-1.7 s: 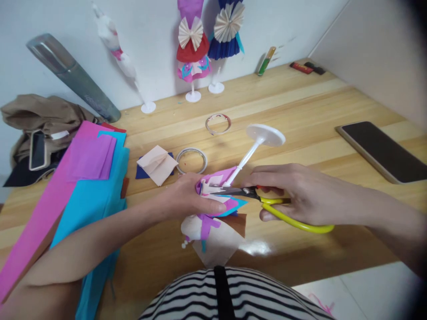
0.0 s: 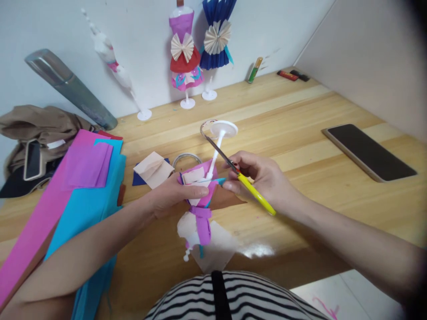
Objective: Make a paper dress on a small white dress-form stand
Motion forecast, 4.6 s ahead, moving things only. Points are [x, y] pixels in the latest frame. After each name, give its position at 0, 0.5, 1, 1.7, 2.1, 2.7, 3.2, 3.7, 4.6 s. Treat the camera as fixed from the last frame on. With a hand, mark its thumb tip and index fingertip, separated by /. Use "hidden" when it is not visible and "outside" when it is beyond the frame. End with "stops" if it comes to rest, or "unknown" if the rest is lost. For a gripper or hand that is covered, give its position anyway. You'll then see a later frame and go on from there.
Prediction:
white dress form with layered purple paper dress: [202, 194] [193, 190] [194, 191] [195, 192] [196, 192] [196, 193] [196, 194] [197, 195] [200, 195]
scissors with yellow and red handles: [239, 174] [255, 168] [268, 186] [261, 192] [259, 192] [259, 193] [261, 194] [261, 196] [259, 197]
left hand: [216, 192]/[214, 184] [202, 173]/[200, 172] unknown
right hand: [217, 192]/[228, 174] [233, 185]/[238, 171] [256, 208]/[243, 183] [250, 214]/[245, 193] [248, 214]/[246, 196] [249, 216]/[256, 200] [252, 214]/[261, 200] [250, 216]/[268, 201] [246, 220]/[259, 203]

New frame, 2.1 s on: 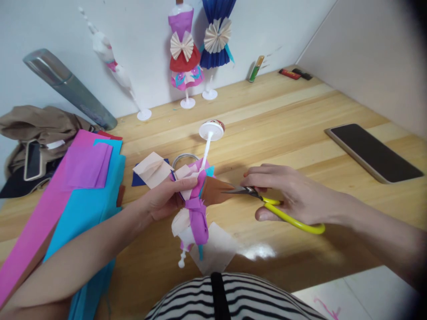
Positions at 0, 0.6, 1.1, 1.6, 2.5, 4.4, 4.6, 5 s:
white dress form with layered purple paper dress: [195, 194] [195, 195] [196, 196] [196, 197] [199, 197] [179, 182] [189, 181] [198, 190]
scissors with yellow and red handles: [260, 195] [260, 196] [262, 196] [262, 198] [260, 200] [252, 185] [266, 144] [244, 153]
left hand: [204, 178]/[202, 178] [204, 180]/[205, 179] [204, 182]/[202, 180] [206, 184]/[204, 181] [209, 187]/[207, 184] [186, 172]/[189, 164] [199, 175]/[202, 166] [212, 189]/[212, 179]
right hand: [248, 217]/[246, 198] [249, 219]/[256, 202] [252, 217]/[262, 203] [250, 219]/[268, 204] [246, 223]/[259, 205] [250, 185]/[243, 183] [235, 156]/[245, 152] [221, 168]/[232, 158]

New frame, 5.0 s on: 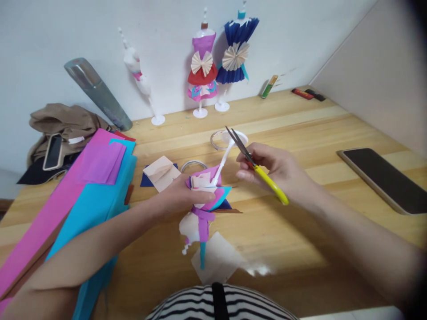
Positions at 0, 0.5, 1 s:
white dress form with layered purple paper dress: [206, 196] [211, 200] [217, 197]
scissors with yellow and red handles: [256, 166] [238, 158] [251, 149]
left hand: [221, 197]/[221, 188] [226, 208]/[227, 193] unknown
right hand: [231, 178]/[242, 169] [215, 170]/[229, 159] [221, 157]/[237, 149]

